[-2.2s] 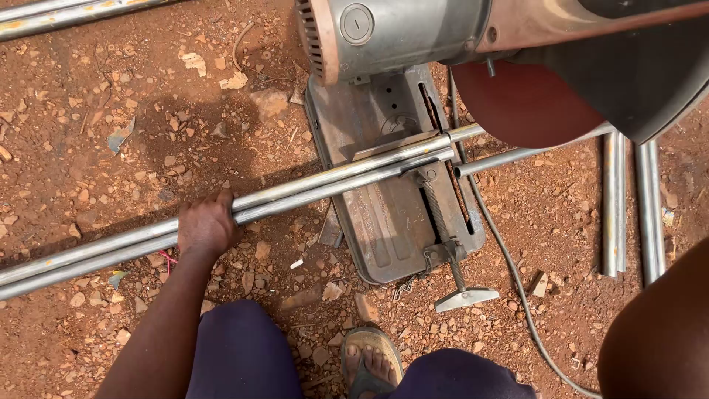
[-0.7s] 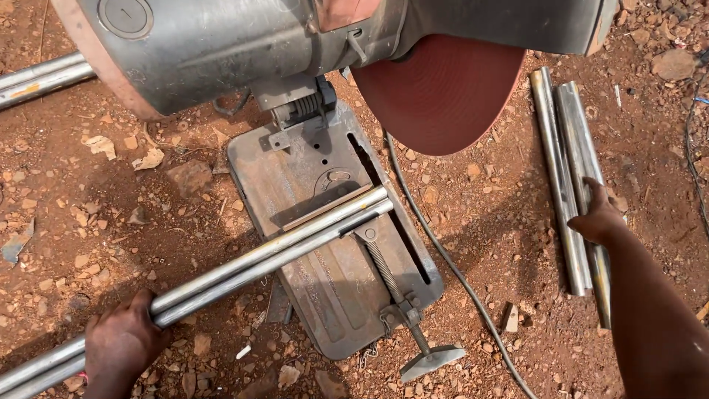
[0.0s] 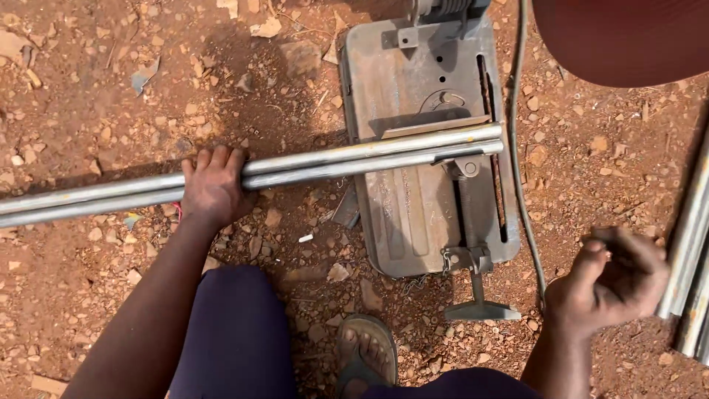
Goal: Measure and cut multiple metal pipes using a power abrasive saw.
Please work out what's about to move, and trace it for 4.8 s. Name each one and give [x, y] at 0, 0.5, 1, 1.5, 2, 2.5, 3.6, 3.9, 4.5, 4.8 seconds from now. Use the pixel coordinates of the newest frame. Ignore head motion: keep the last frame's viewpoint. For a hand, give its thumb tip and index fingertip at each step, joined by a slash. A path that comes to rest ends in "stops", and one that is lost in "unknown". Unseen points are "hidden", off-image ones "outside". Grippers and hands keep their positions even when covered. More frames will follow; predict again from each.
pair of long metal pipes: [249, 175] [266, 190] stops
blue and white tape measure: hidden [180, 285] [191, 271] [177, 254] [318, 232] [345, 239] [187, 183] [190, 182] [209, 187] [214, 189]
white chalk piece: [306, 238] [318, 234] [330, 230] [344, 229] hidden hidden hidden hidden [310, 236] [260, 180]
left hand: [258, 198]/[242, 155] [150, 296]/[128, 289] [205, 308]/[194, 275] [169, 254]/[166, 240] [284, 220]/[280, 199] [366, 253]/[354, 194] [208, 183]/[206, 178] [210, 183]/[208, 174] [222, 180]/[224, 177] [228, 183]/[228, 180]
right hand: [599, 240]/[608, 236] [324, 246]/[320, 228] [331, 236]/[332, 226] [339, 238]/[336, 231] [329, 231]/[331, 215] [355, 228]/[353, 205] [548, 129]/[558, 128] [554, 130]/[560, 131] [311, 241]/[307, 231] [261, 187]/[264, 180]

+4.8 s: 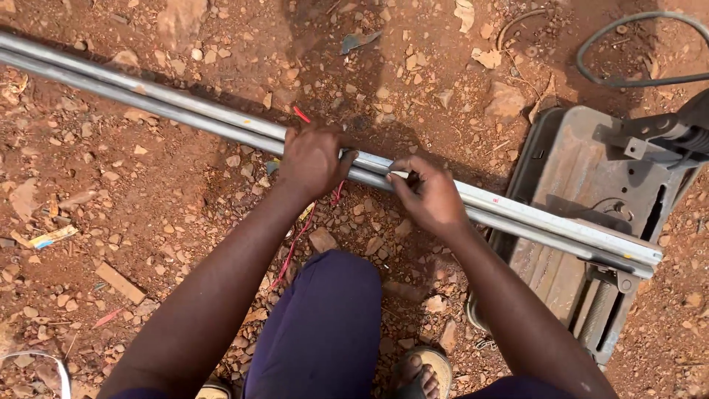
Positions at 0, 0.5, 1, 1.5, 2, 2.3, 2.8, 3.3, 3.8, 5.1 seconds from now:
pair of long metal pipes: [327, 155] [327, 155] [327, 155] [327, 155] [327, 155] [327, 155] [327, 155] [327, 155] [327, 155] [343, 130]
blue and white tape measure: [336, 154] [338, 148] [341, 153] [343, 156] [343, 155] [344, 155] [345, 155] [361, 164] [297, 213] [410, 248]
white chalk piece: [399, 174] [393, 172] [378, 167] [379, 164] [380, 207] [374, 234] [383, 242] [390, 258] [417, 267] [420, 268]
left hand: [351, 155]/[349, 150] [350, 149]/[346, 151] [351, 150]/[345, 157] [352, 153]/[347, 160] [355, 154]/[349, 160] [354, 153]/[350, 159] [353, 154]/[348, 156] [372, 167]/[364, 170] [306, 203]/[290, 182] [403, 180]/[420, 136]
right hand: [392, 180]/[394, 172] [394, 177]/[392, 169] [378, 171]/[382, 167] [380, 168]/[384, 163] [381, 215]/[383, 209] [375, 242]/[378, 236] [383, 249]/[385, 244] [388, 263]/[390, 256] [405, 274]/[411, 263] [626, 238]/[640, 233]

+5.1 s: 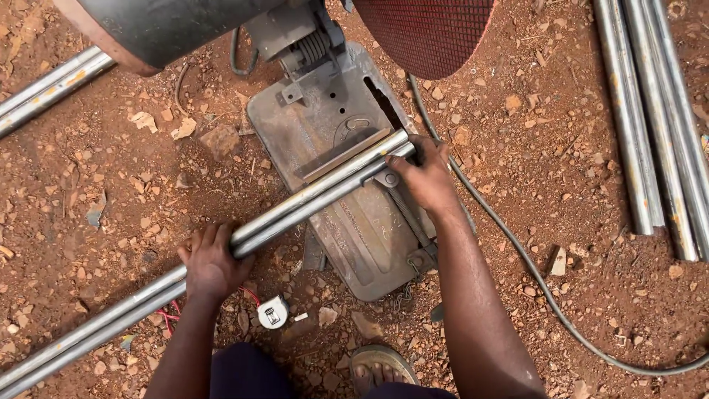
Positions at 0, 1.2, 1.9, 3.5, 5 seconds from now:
pair of long metal pipes: [216, 255] [228, 257] [306, 199] [308, 190] [277, 215]
abrasive chop saw head: [321, 13] [321, 13] [321, 13] outside [323, 178]
left hand: [251, 261]/[231, 224] [128, 322]/[105, 299] [271, 207]/[267, 204] [283, 200]/[275, 197] [288, 204]/[278, 202]
right hand: [393, 158]/[414, 137] [382, 244]/[392, 263] [462, 110]/[460, 102] outside [448, 217]/[461, 135]

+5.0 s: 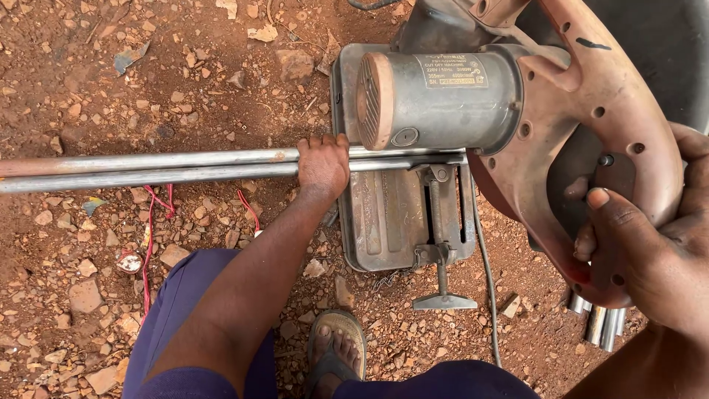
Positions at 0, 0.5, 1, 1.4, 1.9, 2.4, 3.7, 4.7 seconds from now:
pair of long metal pipes: [299, 163] [295, 162] [295, 161] [294, 162] [292, 163] [291, 164] [286, 166] [262, 168]
abrasive chop saw head: [548, 116] [541, 118] [546, 113] [539, 120] [537, 122] [536, 124] [532, 131] [523, 137]
right hand: [606, 190]/[641, 136] [595, 196]/[629, 147] [599, 194]/[595, 175] [584, 201]/[576, 173] [583, 202]/[576, 180] [582, 207]/[614, 159] [574, 216]/[617, 179] [564, 233]/[604, 201]

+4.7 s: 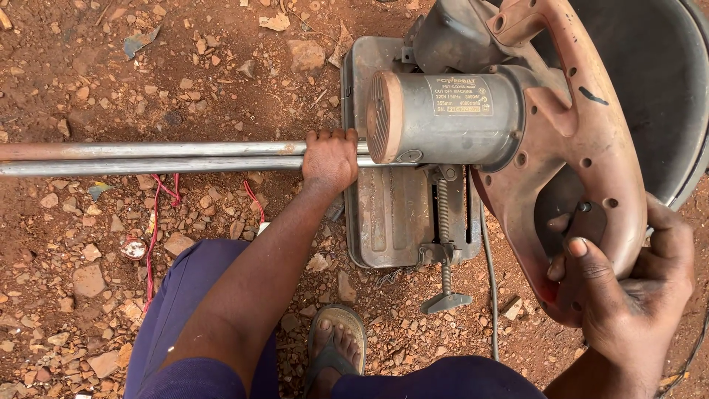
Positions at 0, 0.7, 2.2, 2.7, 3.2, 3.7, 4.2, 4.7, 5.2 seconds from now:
pair of long metal pipes: [266, 156] [248, 154] [263, 154] [261, 151] [262, 155] [274, 161] [290, 160] [284, 153] [282, 150]
abrasive chop saw head: [543, 139] [552, 138] outside stops
short gray metal pipe: hidden hidden [545, 190] [572, 229] [581, 167] [596, 175] [616, 202] [623, 204] [635, 209]
short metal pipe with yellow stains: hidden hidden [575, 140] [575, 140] [575, 140] [582, 161] [625, 206] [641, 205] [660, 206]
left hand: [348, 149]/[341, 140] [348, 149]/[339, 143] [340, 163]/[337, 138] [339, 163]/[333, 134] [331, 167]/[326, 144] [326, 171]/[319, 146] [320, 168]/[314, 149] [318, 167]/[314, 143] [317, 166]/[310, 142]

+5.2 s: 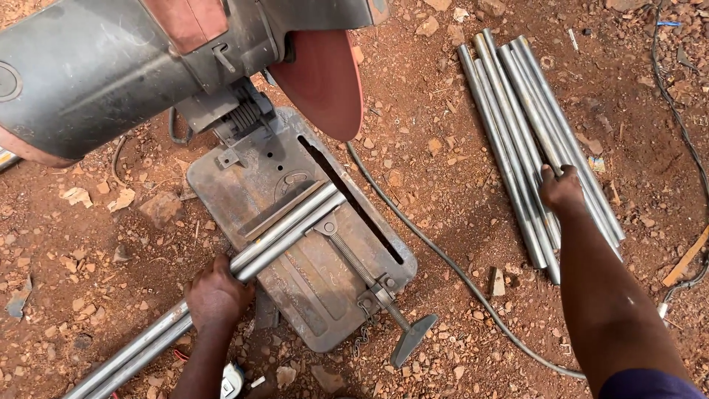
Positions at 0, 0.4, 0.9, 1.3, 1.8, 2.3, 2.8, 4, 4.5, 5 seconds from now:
pair of long metal pipes: [205, 297] [211, 291] [215, 293] [169, 329] [184, 321] stops
left hand: [247, 285]/[227, 272] [241, 288]/[223, 281] [237, 289]/[220, 281] [245, 291]/[222, 280] [247, 308]/[206, 277] [238, 297]/[206, 286] [238, 297]/[199, 294] [216, 318]/[194, 295] [221, 307]/[198, 294] [225, 307]/[200, 295]
right hand: [545, 171]/[570, 172] [551, 183]/[580, 193] [547, 181]/[589, 176] [499, 201]/[516, 189] [391, 221]/[390, 199] [411, 225]/[413, 209] [388, 208]/[386, 191] [382, 214]/[387, 191] [348, 224]/[359, 186] [348, 231]/[363, 184]

